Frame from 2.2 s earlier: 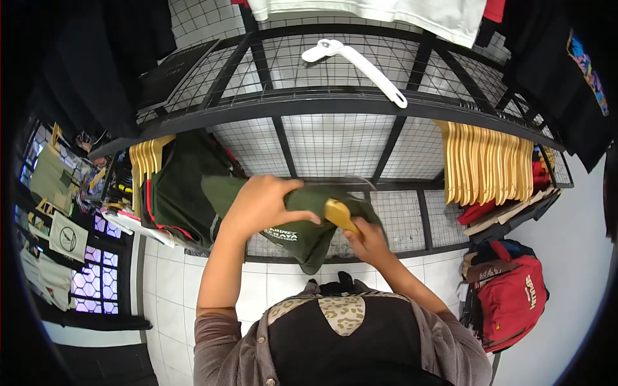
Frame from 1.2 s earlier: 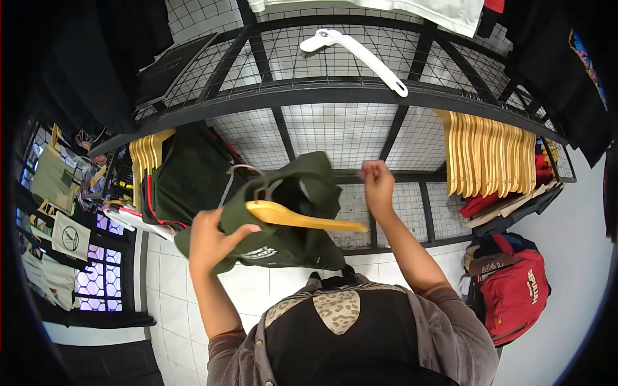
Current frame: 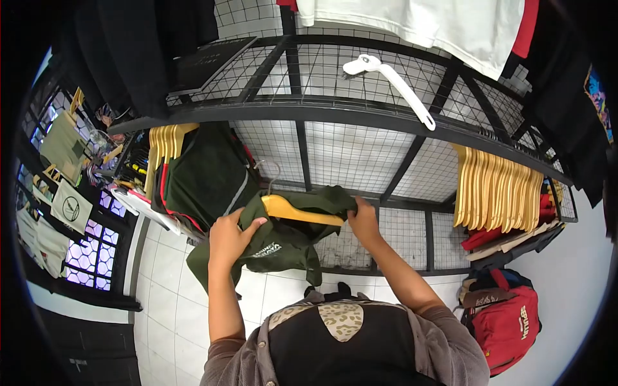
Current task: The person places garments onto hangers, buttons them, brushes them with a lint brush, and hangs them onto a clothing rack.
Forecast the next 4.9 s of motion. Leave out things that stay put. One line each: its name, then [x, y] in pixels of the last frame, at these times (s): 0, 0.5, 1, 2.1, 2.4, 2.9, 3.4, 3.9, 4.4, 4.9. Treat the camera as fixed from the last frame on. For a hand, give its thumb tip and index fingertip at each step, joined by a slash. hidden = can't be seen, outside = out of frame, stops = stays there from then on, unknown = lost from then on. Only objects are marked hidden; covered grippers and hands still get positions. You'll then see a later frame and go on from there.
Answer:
dark green button-up shirt: [280, 239] [294, 244] [304, 235] [358, 267] [339, 258] [331, 219] [330, 200] [334, 190] [338, 193] [339, 209]
wooden hanger: [280, 207] [276, 204] [277, 197] [365, 233] [365, 221] [346, 172] [340, 148] [347, 151] stops
left hand: [265, 220]/[247, 215] [259, 218]/[246, 215] [268, 212]/[258, 206] [340, 253]/[330, 242] [335, 241]/[315, 237] [312, 197]/[293, 191] [314, 169]/[295, 165] [326, 208]/[313, 206] [339, 205]/[328, 197] [324, 219]/[319, 217]
right hand: [352, 209]/[354, 202] [364, 221]/[362, 209] [345, 246]/[346, 236] [377, 197]/[378, 217] [387, 188]/[391, 199] [368, 151]/[369, 124] [350, 122]/[355, 100] [334, 208]/[347, 208] [349, 216]/[353, 217] [343, 233]/[346, 236]

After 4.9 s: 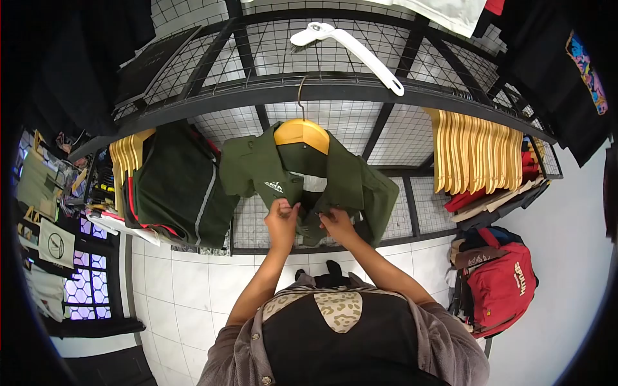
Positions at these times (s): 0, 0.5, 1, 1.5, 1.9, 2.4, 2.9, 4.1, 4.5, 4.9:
dark green button-up shirt: [311, 191] [323, 197] [315, 193] [301, 203] [295, 195] [308, 192] [303, 195] [327, 200] [319, 188] [323, 185]
left hand: [296, 205]/[290, 204] [305, 222]/[308, 221] [319, 227]/[322, 227] [330, 238]/[329, 233] [334, 224]/[349, 218] [338, 223]/[341, 217] [335, 221]/[337, 217] [322, 200]/[320, 192] [317, 201]/[312, 201] [326, 193]/[321, 193]
right hand: [319, 216]/[323, 219] [322, 229]/[328, 232] [326, 238]/[336, 230] [334, 235]/[346, 225] [338, 232]/[347, 223] [346, 231]/[353, 223] [345, 228]/[350, 224] [344, 230]/[347, 219] [328, 185]/[334, 192] [330, 206]/[330, 199]

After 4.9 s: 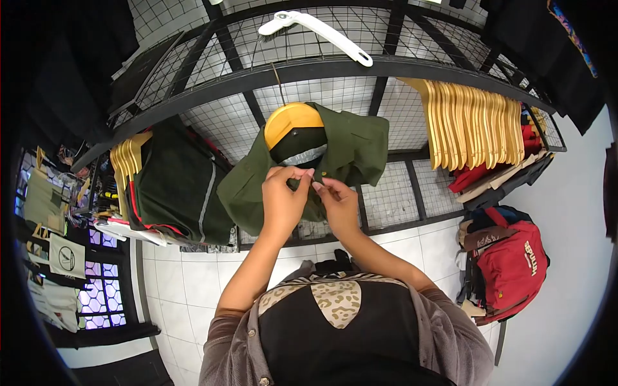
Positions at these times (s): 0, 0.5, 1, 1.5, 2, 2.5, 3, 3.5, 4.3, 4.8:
dark green button-up shirt: [307, 166] [321, 169] [310, 197] [314, 196] [333, 181] [310, 170] [295, 172] [302, 167] [296, 174] [298, 175]
wooden hanger: [292, 116] [292, 116] [292, 116] [292, 116] [292, 116] [307, 111] [294, 109] stops
white lint brush: [320, 29] [320, 29] [320, 29] [320, 29] [320, 29] [320, 29] [320, 29] [320, 29] [316, 177] [317, 178]
left hand: [309, 174]/[305, 174] [314, 180]/[311, 178] [314, 181]/[331, 170] [325, 177]/[324, 171] [329, 182]/[330, 178] [296, 185]/[286, 161] [289, 188]/[279, 168] [293, 203]/[285, 189] [296, 223]/[293, 220] [300, 224]/[297, 219]
right hand: [317, 188]/[317, 181] [315, 195]/[324, 181] [327, 192]/[335, 177] [339, 185]/[340, 173] [345, 175]/[350, 174] [321, 176]/[332, 155] [292, 189]/[296, 168] [391, 68]/[383, 47] [329, 193]/[331, 183] [323, 195]/[327, 191]

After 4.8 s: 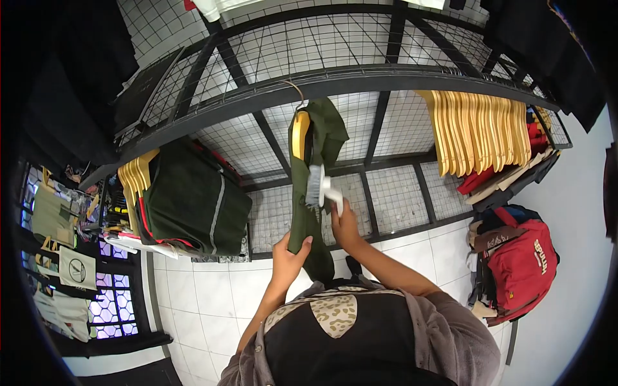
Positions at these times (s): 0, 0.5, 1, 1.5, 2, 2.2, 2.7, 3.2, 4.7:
dark green button-up shirt: [307, 191] [307, 191] [303, 192] [300, 193] [286, 202] [289, 205] [288, 220] [287, 236] [286, 239]
wooden hanger: [300, 129] [297, 131] [294, 133] [289, 133] [282, 135] [289, 137] [286, 140] [283, 144] [262, 188]
white lint brush: [326, 191] [314, 237] [308, 245] [310, 250] [302, 243] [308, 232] [335, 224] [329, 243] [288, 358]
left hand: [311, 239]/[308, 234] [293, 247]/[284, 230] [276, 253]/[282, 243] [285, 256]/[287, 256] [265, 262]/[269, 257] [270, 270]/[273, 263] unknown
right hand: [333, 208]/[336, 204] [324, 248]/[326, 238] [319, 252]/[321, 243] [319, 256]/[320, 249] [314, 255]/[312, 246] [304, 241]/[308, 236] [336, 244]/[340, 239] [323, 263]/[328, 257] [296, 361]/[303, 358]

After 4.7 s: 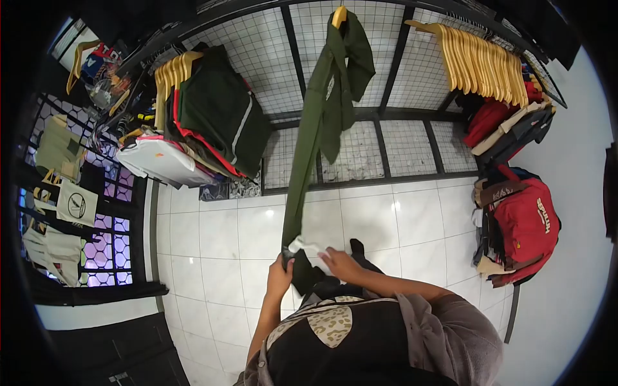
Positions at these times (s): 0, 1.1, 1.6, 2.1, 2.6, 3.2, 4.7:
dark green button-up shirt: [326, 106] [326, 128] [331, 119] [317, 119] [327, 126] [326, 123] [334, 93]
white lint brush: [311, 253] [324, 193] [292, 136] [276, 232] [312, 239] [290, 286] [311, 213]
left hand: [293, 259]/[290, 255] [304, 286]/[301, 282] [306, 286]/[307, 286] [314, 286]/[308, 288] [307, 284]/[302, 286] [304, 284]/[298, 286] [286, 271]/[281, 271]
right hand: [322, 253]/[329, 254] [313, 211]/[323, 208] [284, 168]/[292, 163] [279, 256]/[285, 249] [308, 247]/[314, 250] [291, 291]/[293, 293] [326, 223]/[329, 219]

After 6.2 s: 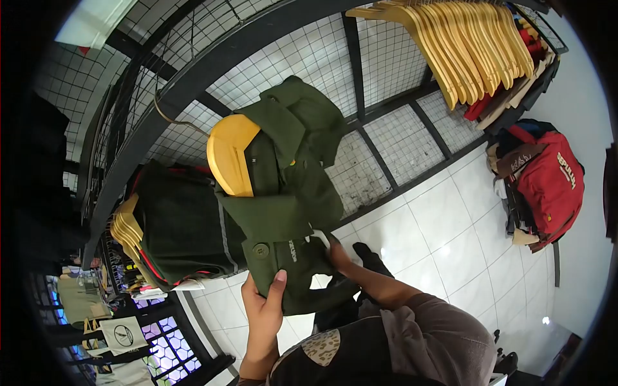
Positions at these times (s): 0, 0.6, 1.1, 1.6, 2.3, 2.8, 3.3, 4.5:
dark green button-up shirt: [290, 203] [290, 223] [289, 229] [282, 226] [290, 222] [279, 218] [277, 222] [277, 214]
wooden hanger: [229, 147] [225, 158] [218, 162] [219, 158] [223, 157] [217, 159] [209, 161] [221, 155]
white lint brush: [321, 236] [323, 182] [357, 208] [356, 244] [335, 159] [341, 134] [325, 149] [310, 180]
left hand: [281, 273]/[281, 265] [275, 286]/[273, 276] [261, 293]/[258, 283] [260, 294]/[257, 284] [265, 295]/[263, 284] [261, 284]/[260, 274] [257, 283]/[257, 273] [263, 284]/[263, 268]
right hand: [324, 247]/[325, 239] [328, 201]/[334, 187] [361, 222]/[364, 223] [359, 255]/[360, 249] [333, 179]/[333, 174] [339, 163]/[341, 160] [326, 172]/[329, 165] [318, 192]/[319, 192]

